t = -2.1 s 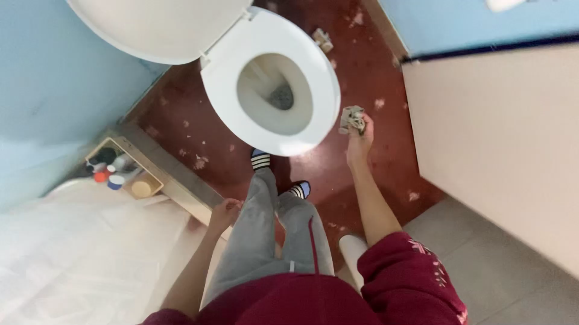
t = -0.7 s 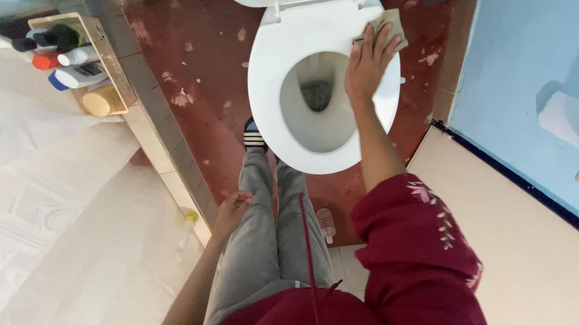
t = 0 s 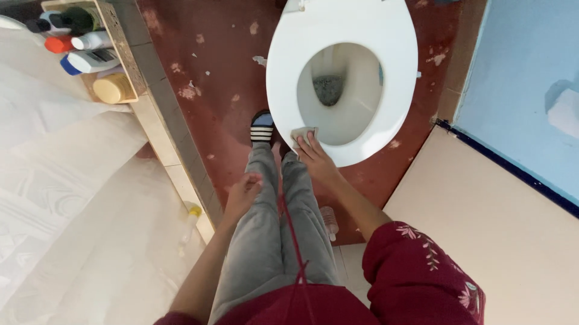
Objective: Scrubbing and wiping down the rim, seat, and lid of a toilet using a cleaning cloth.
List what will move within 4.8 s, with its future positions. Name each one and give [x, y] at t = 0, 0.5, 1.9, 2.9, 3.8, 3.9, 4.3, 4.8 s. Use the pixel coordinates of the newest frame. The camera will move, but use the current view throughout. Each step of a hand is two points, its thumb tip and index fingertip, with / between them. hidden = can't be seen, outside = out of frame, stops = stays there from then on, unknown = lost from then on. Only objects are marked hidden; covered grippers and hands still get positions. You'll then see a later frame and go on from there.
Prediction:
grey-beige cleaning cloth: [303, 136] [309, 43] [395, 77] [314, 154] [353, 140] [329, 151] [361, 144] [363, 144]
left hand: [261, 181]/[261, 175] [261, 183]/[263, 181] [253, 187]/[254, 182] [246, 188]/[248, 183] [245, 190]/[245, 185] [245, 189]/[245, 184] [240, 190]/[242, 185] [239, 192]/[240, 190]
right hand: [298, 152]/[291, 142] [289, 60]/[308, 41] [378, 92]/[375, 84] [303, 155]/[309, 152] [354, 157]/[345, 136] [326, 165]/[321, 145] [363, 155]/[361, 140] [373, 53]/[365, 40]

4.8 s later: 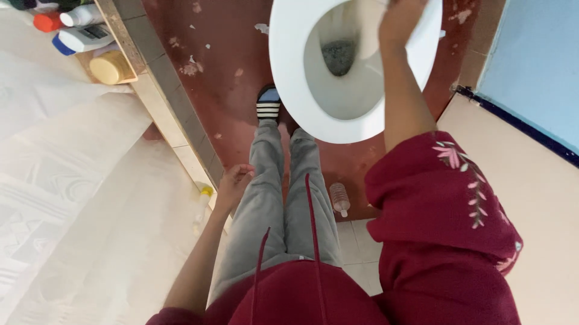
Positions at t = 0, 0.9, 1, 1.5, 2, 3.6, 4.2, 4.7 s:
grey-beige cleaning cloth: [383, 117] [388, 116] [424, 88] [412, 91] [361, 150] [435, 93] [384, 118] outside
white toilet seat: [355, 52] [355, 52] [355, 52] [355, 52] [344, 61] outside stops
left hand: [252, 173]/[253, 170] [260, 170]/[260, 164] [264, 169]/[265, 164] [278, 170]/[279, 168] [310, 138]/[315, 130] outside [190, 142]/[207, 142] [200, 157]/[213, 154]
right hand: [397, 11]/outside [394, 121]/[392, 128] [424, 99]/[423, 101] [409, 105]/[418, 83] [364, 157]/[365, 147] [435, 102]/[441, 87] [378, 132]/[380, 114] [437, 11]/outside

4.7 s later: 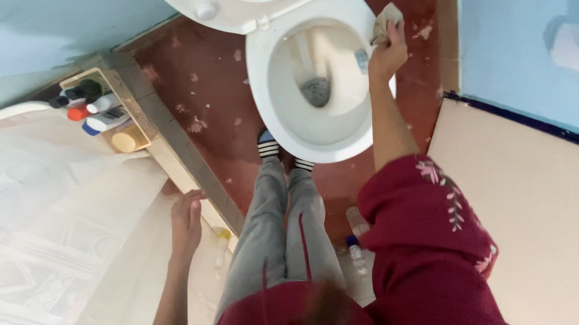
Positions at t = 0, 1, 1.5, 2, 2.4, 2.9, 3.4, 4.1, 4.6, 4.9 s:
grey-beige cleaning cloth: [387, 23] [237, 45] [324, 20] [271, 28] [350, 12] [302, 8] outside [240, 39] [319, 26] [284, 29]
left hand: [195, 200]/[208, 197] [186, 210]/[199, 206] [184, 217]/[197, 211] [188, 220]/[200, 214] [193, 215]/[204, 209] [194, 216]/[204, 211] [195, 219]/[203, 213] [198, 224]/[203, 218] [199, 226]/[203, 219] [202, 228]/[207, 221]
right hand: [384, 40]/[392, 21] [240, 53]/[231, 43] [334, 37]/[321, 21] [279, 44]/[275, 17] [359, 11]/[351, 6] [305, 10]/outside [316, 3]/outside [250, 51]/[239, 23] [321, 27]/[320, 13] [286, 29]/[291, 19]

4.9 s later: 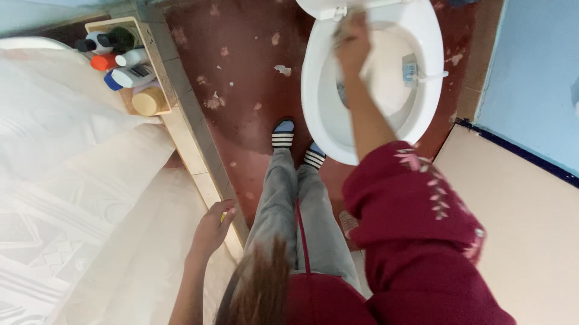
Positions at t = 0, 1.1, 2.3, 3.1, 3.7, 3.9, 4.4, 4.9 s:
grey-beige cleaning cloth: [347, 25] [391, 153] [429, 109] [424, 25] [331, 39] [306, 87] [387, 159] [438, 98]
left hand: [232, 210]/[234, 204] [257, 213]/[253, 206] [293, 211]/[283, 204] [275, 205]/[271, 200] [248, 205]/[247, 199] [247, 204]/[243, 196] [262, 206]/[256, 198] [268, 210]/[263, 203]
right hand: [351, 26]/[357, 18] [398, 145]/[391, 147] [431, 121]/[421, 106] [429, 28]/[435, 15] [332, 44]/[324, 37] [310, 96]/[302, 89] [389, 163]/[385, 151] [430, 97]/[435, 96]

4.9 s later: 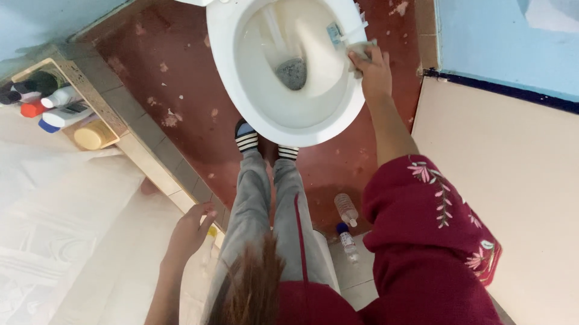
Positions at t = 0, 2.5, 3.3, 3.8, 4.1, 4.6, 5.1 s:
grey-beige cleaning cloth: [363, 54] [391, 189] [401, 135] outside outside [270, 3] [343, 102]
white toilet seat: hidden outside [292, 60] [282, 56] stops
left hand: [213, 213]/[213, 207] outside [292, 160]/[294, 148] [238, 205]/[237, 196] [221, 214]/[220, 209] [219, 211]/[216, 206] [222, 206]/[220, 204]
right hand: [352, 56]/[361, 53] [398, 197]/[392, 189] [405, 135]/[408, 120] [348, 4]/outside outside [267, 6]/[268, 5] [358, 88]/[359, 100]

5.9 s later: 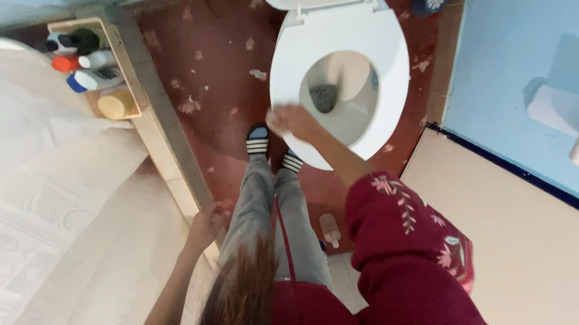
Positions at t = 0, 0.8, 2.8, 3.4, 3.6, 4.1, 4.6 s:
grey-beige cleaning cloth: [275, 119] [390, 92] [369, 21] [297, 13] outside outside hidden
white toilet lid: [312, 4] hidden outside outside outside outside outside
left hand: [228, 213]/[226, 208] [244, 218]/[241, 212] outside outside outside outside outside
right hand: [272, 126]/[275, 123] [388, 107]/[387, 109] [363, 35]/[379, 19] [301, 27]/[301, 19] outside outside unknown

